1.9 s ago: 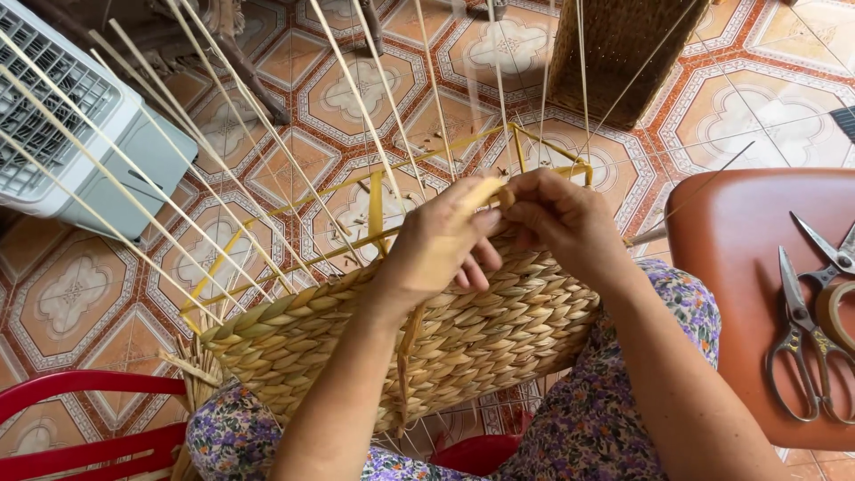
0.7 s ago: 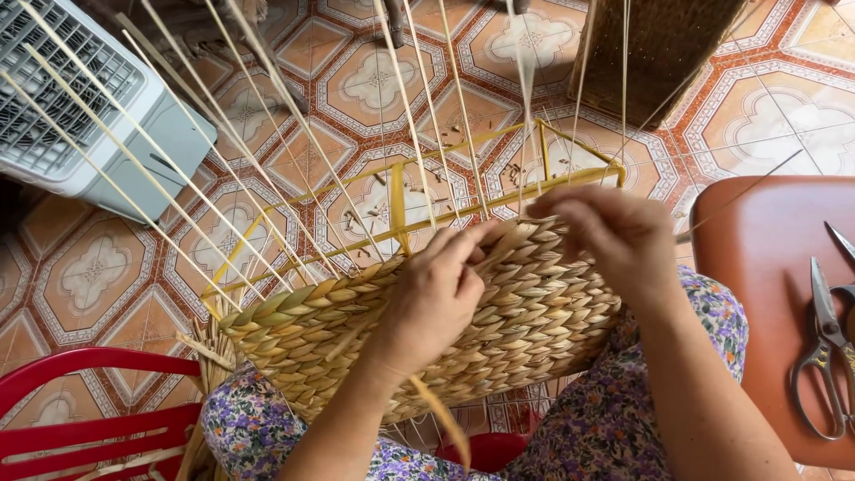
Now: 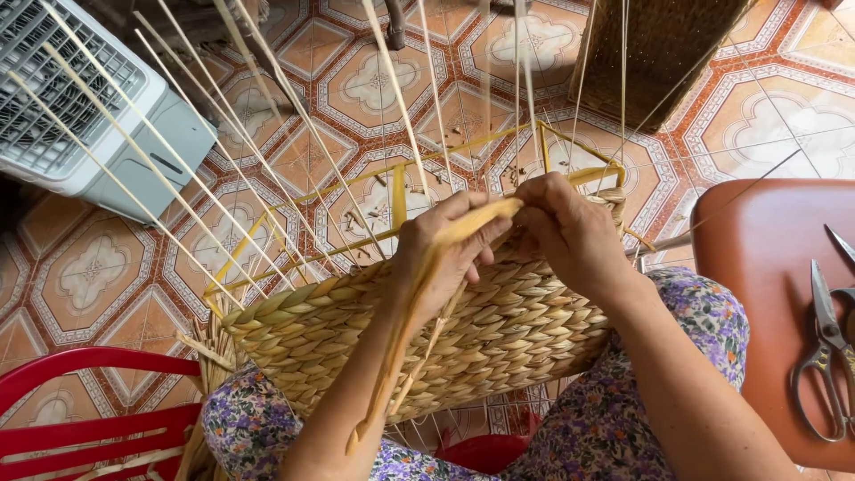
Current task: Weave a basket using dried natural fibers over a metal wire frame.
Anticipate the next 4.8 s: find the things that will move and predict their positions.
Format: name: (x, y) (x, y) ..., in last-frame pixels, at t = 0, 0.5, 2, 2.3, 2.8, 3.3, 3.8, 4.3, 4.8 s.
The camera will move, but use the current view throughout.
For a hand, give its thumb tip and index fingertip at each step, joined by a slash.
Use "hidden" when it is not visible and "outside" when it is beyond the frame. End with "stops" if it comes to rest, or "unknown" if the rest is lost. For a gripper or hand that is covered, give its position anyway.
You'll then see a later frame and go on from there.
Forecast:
dried fiber strand: (414, 287) (365, 308) (377, 357) (406, 385) (402, 351) (367, 408) (394, 314) (269, 216) (276, 368)
left hand: (502, 227)/(505, 210) (431, 274)/(384, 201) (444, 227)/(440, 173) (469, 264)/(481, 258) (389, 265)/(393, 246) (434, 286)/(426, 285) (424, 230)/(442, 192) (427, 274)/(413, 224) (448, 321)/(408, 254)
right hand: (525, 212)/(525, 200) (492, 220)/(489, 211) (488, 214)/(489, 209) (487, 212)/(484, 214) (475, 224)/(481, 216) (466, 258)/(453, 230) (470, 224)/(470, 212) (451, 237)/(457, 233) (468, 224)/(461, 215)

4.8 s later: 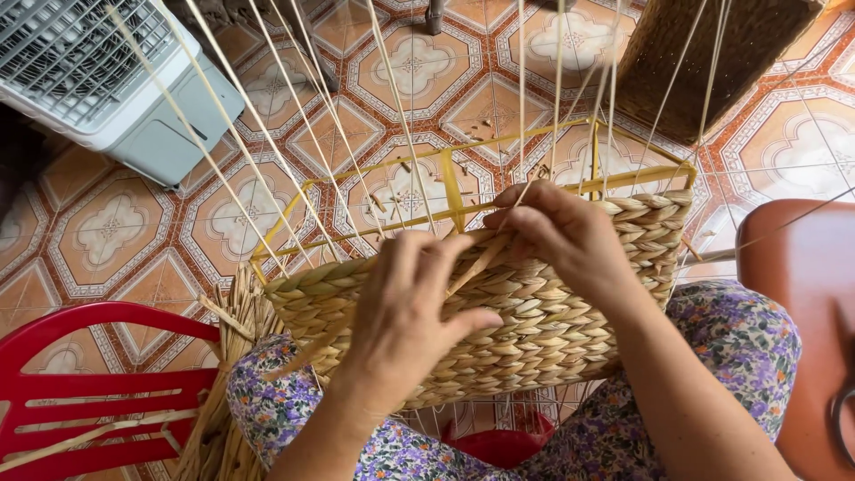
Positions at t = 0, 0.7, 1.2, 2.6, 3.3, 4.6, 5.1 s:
dried fiber strand: (327, 339) (408, 311) (446, 326) (441, 311) stops
left hand: (495, 312)/(462, 240) (394, 268)/(407, 246) (444, 246)/(439, 227) (468, 242)/(441, 258) (393, 262)/(391, 260) (251, 368)/(245, 368) (228, 369)/(216, 362)
right hand: (517, 217)/(510, 207) (483, 235)/(481, 216) (481, 238)/(472, 214) (601, 218)/(585, 206) (709, 206)/(701, 196) unknown

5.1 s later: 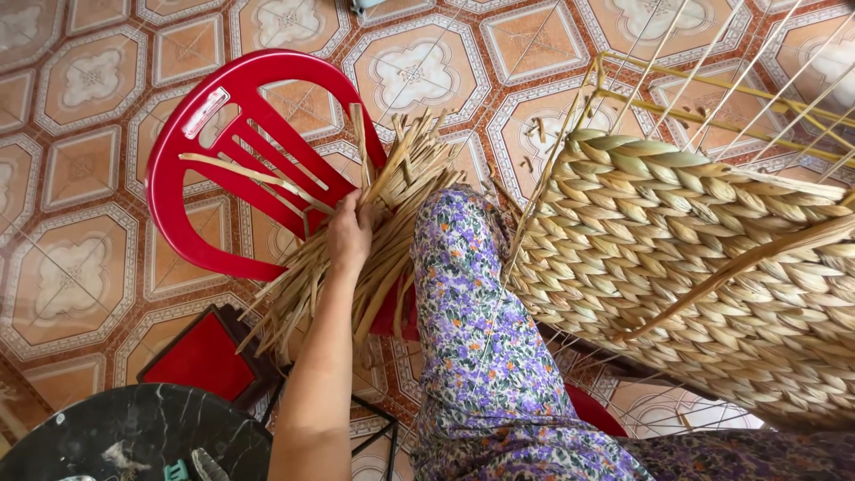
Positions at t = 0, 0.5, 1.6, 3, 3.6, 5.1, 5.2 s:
dried fiber strand: (728, 271) (728, 271) (728, 271) (728, 271) (728, 271) (829, 284) (747, 139)
dried fiber strand: (362, 167) (388, 149) (655, 215) (692, 249) (691, 247) (600, 224) (623, 228)
left hand: (368, 209)/(361, 196) (374, 187)/(370, 172) outside outside outside outside outside

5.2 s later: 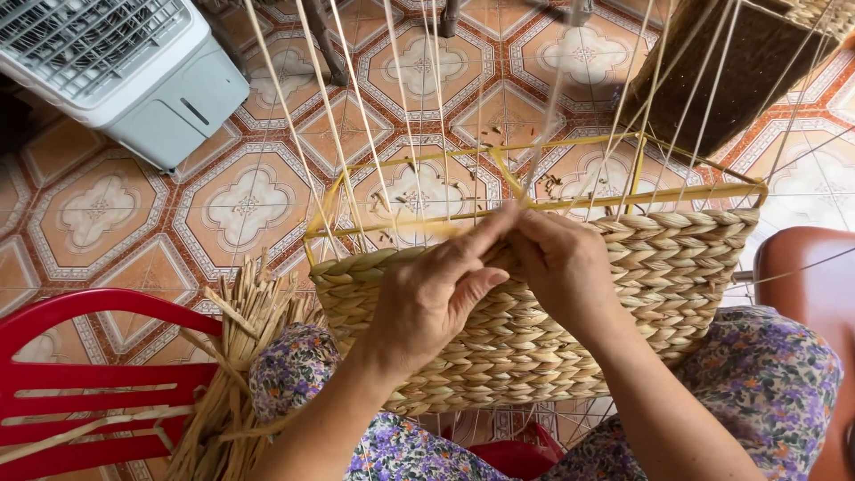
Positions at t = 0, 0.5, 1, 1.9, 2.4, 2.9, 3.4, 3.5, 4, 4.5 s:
woven fiber basket on yellow wire frame: (534, 301) (536, 297) (538, 301) (541, 298) (539, 299) (541, 300) (544, 296) stops
dried fiber strand: (421, 227) (355, 242) (359, 243) (369, 238) hidden hidden hidden hidden hidden hidden
dried fiber strand: (274, 428) (422, 339) (424, 349) (297, 170) (263, 288) (307, 277) (295, 315) (292, 303) (433, 257) (402, 324)
left hand: (508, 269)/(506, 225) (437, 253)/(425, 250) (462, 268)/(441, 265) (470, 276)/(451, 250) (448, 242)/(473, 247) (456, 273)/(448, 234) (446, 257)/(425, 253) (438, 245)/(418, 241) (433, 266)/(426, 261) (437, 217)/(459, 197)
right hand: (501, 239)/(498, 221) (528, 214)/(522, 216) (524, 215)/(521, 213) (484, 234)/(493, 220) (491, 225)/(488, 214) (475, 261)/(469, 240) (490, 237)/(492, 235) (488, 225)/(490, 223) (523, 227)/(513, 231) (472, 224)/(474, 217)

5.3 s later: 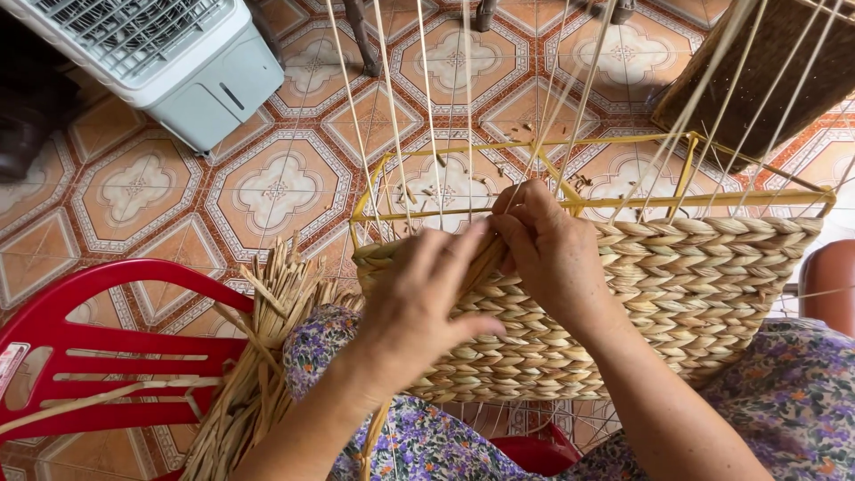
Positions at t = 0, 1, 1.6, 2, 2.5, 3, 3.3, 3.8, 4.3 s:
dried fiber strand: (378, 421) (427, 254) (395, 306) (266, 254) (289, 277) (278, 278) (215, 332) (319, 309) (402, 291)
left hand: (475, 290)/(458, 231) (429, 257)/(430, 239) (447, 215)/(475, 183) (415, 200)/(464, 200) (405, 244)/(389, 238) (441, 275)/(427, 249) (386, 240)/(417, 218) (444, 247)/(445, 238) (388, 241)/(366, 244)
right hand: (500, 218)/(502, 216) (494, 258)/(487, 213) (497, 221)/(498, 206) (487, 213)/(487, 208) (479, 228)/(486, 225) (516, 207)/(511, 207) (456, 247)/(451, 225) (462, 216)/(464, 208) (448, 226)/(453, 217)

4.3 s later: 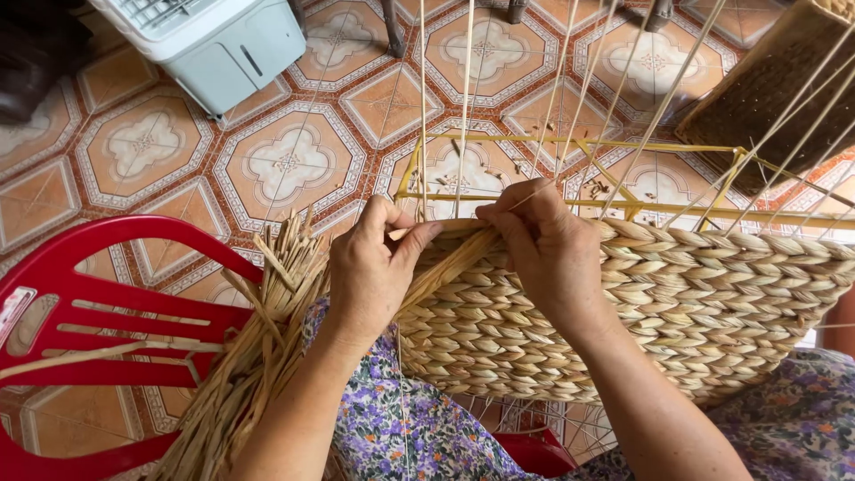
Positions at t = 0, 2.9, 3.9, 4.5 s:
woven fiber basket on yellow wire frame: (615, 297) (576, 300) (565, 307) (593, 320)
dried fiber strand: (434, 278) (467, 313) (467, 313) (358, 363)
left hand: (432, 224)/(408, 225) (273, 318)/(276, 309) (306, 305)/(295, 301) (321, 329)/(336, 328)
right hand: (495, 216)/(502, 208) (680, 276)/(661, 273) (660, 287)/(645, 284) (467, 300)/(456, 251)

